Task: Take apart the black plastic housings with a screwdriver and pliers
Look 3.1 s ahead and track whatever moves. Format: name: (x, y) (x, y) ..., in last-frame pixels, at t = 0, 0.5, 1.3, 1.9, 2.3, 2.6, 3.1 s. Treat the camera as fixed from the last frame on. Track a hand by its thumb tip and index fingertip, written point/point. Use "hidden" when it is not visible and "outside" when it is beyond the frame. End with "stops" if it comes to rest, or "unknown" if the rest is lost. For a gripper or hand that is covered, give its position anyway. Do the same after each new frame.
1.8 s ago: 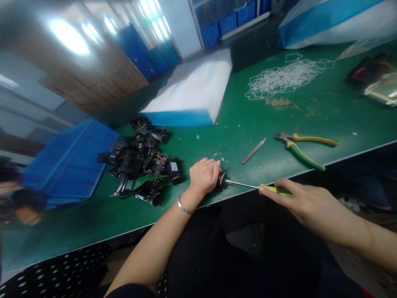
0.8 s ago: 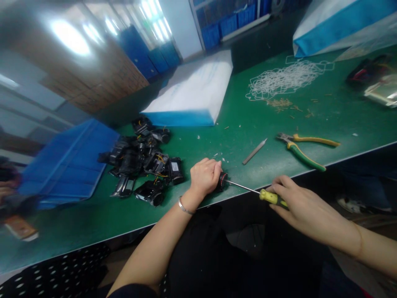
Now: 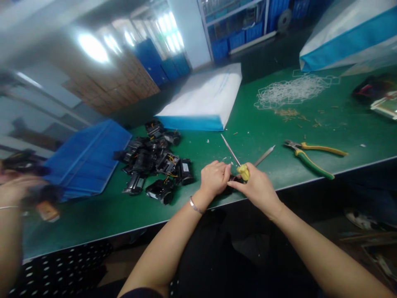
yellow and green screwdriver: (242, 169) (253, 185) (242, 181) (269, 158) (275, 157) (274, 158) (272, 159)
round black end cap: (234, 180) (232, 184) (235, 185) (252, 160) (261, 162) (259, 162) (257, 161)
right hand: (230, 184)/(241, 177) (241, 195)/(247, 189) (239, 194)/(238, 178) (256, 163)/(259, 160) (275, 159)/(264, 163) unknown

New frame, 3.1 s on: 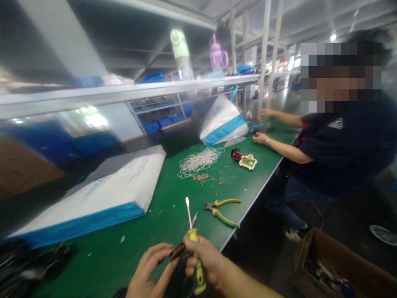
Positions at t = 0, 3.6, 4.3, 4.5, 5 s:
yellow and green screwdriver: (193, 239) (198, 242) (199, 296) outside outside
left hand: (177, 262)/(174, 254) outside (132, 296)/(146, 289) (155, 283)/(167, 266) (157, 273)/(172, 266)
right hand: (187, 243)/(188, 248) (195, 252)/(194, 246) outside/(191, 282) outside/(209, 295) outside

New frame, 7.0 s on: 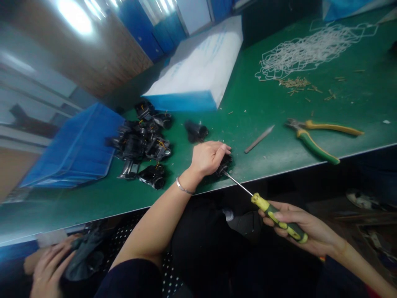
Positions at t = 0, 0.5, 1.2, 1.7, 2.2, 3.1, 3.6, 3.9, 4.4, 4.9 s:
yellow and green screwdriver: (259, 201) (257, 202) (253, 206) (254, 198) (255, 199) (256, 187) (287, 184) (289, 184) (278, 194) (267, 202)
black plastic housing: (222, 166) (223, 163) (221, 164) (216, 168) (218, 167) (216, 165) (212, 166) (209, 162) (215, 168) (223, 166)
left hand: (225, 146)/(230, 155) (224, 149)/(231, 155) (219, 152)/(227, 158) (213, 150)/(222, 157) (214, 151)/(221, 157) (212, 148)/(218, 154) (218, 168)/(225, 152) (214, 165)/(209, 146) (217, 180)/(221, 153) (227, 149)/(229, 158)
right hand: (272, 217)/(258, 205) (266, 210)/(258, 212) (258, 218)/(250, 197) (270, 214)/(254, 189) (268, 206)/(255, 203) (273, 200)/(260, 185) (288, 201)/(290, 191) (289, 202)/(292, 192) (292, 209)/(279, 202) (283, 211)/(269, 211)

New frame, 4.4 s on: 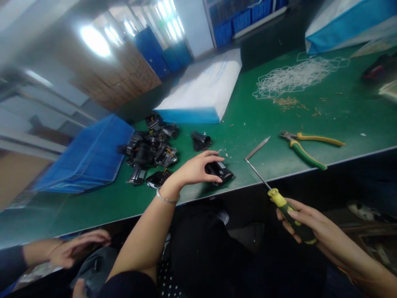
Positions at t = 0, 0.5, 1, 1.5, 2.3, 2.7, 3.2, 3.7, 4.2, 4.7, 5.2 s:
yellow and green screwdriver: (275, 196) (267, 203) (265, 199) (266, 198) (265, 198) (263, 189) (265, 187) (265, 184) (268, 186) (265, 150) (248, 148)
black plastic housing: (219, 173) (226, 171) (226, 170) (226, 170) (226, 170) (225, 168) (226, 169) (224, 168) (224, 170) (220, 167) (216, 165)
round black end cap: hidden (232, 172) (231, 171) (232, 171) (232, 171) (230, 169) (231, 169) (229, 167) (229, 170) (227, 168) (225, 163)
left hand: (220, 183)/(224, 160) (230, 156)/(231, 164) (228, 155)/(230, 165) (228, 155)/(230, 165) (228, 155)/(229, 166) (226, 152)/(228, 164) (224, 152)/(227, 163) (223, 151)/(225, 162) (223, 152)/(225, 162) (229, 164)/(229, 152) (215, 174)/(219, 155)
right hand: (287, 209)/(277, 204) (280, 213)/(268, 213) (279, 208)/(266, 208) (281, 208)/(268, 209) (278, 205)/(266, 207) (270, 200)/(263, 199) (280, 198)/(269, 187) (287, 204)/(266, 195) (283, 197)/(277, 184) (272, 161)/(275, 150) (234, 155)/(234, 160)

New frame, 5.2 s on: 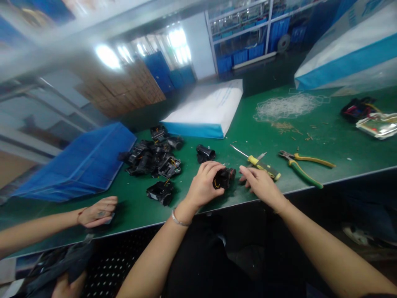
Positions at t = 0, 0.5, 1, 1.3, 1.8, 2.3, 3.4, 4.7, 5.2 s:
black plastic housing: (223, 178) (221, 177) (222, 177) (221, 177) (212, 165) (215, 174) stops
round black end cap: (231, 177) (230, 178) (231, 176) (231, 178) (243, 172) (239, 184) (241, 181) (241, 183) (235, 188)
left hand: (221, 187)/(226, 169) (219, 185)/(225, 167) (217, 183)/(226, 167) (217, 182)/(227, 167) (213, 172)/(210, 158) (211, 174)/(211, 161) stops
right hand: (241, 169)/(239, 175) (231, 174)/(230, 174) (233, 174)/(233, 168) (237, 165)/(231, 170) (243, 172)/(241, 165) (234, 167)/(226, 178) (230, 177)/(227, 173) (236, 170)/(230, 168) (231, 173)/(231, 166)

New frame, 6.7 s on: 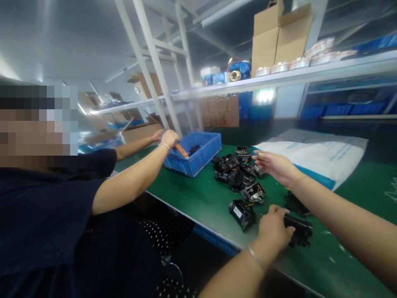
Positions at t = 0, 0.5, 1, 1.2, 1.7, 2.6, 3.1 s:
black plastic housing: (297, 229) (303, 205) (305, 195) stops
black plastic housing: (243, 214) (243, 214) (243, 209) (245, 209) (336, 244) (342, 256) (344, 257)
left hand: (296, 231)/(289, 211) (306, 211)/(301, 194) (255, 217)/(250, 205) (253, 219)/(248, 211) (363, 274)/(344, 251) (362, 241)/(362, 252) (362, 242)/(362, 253)

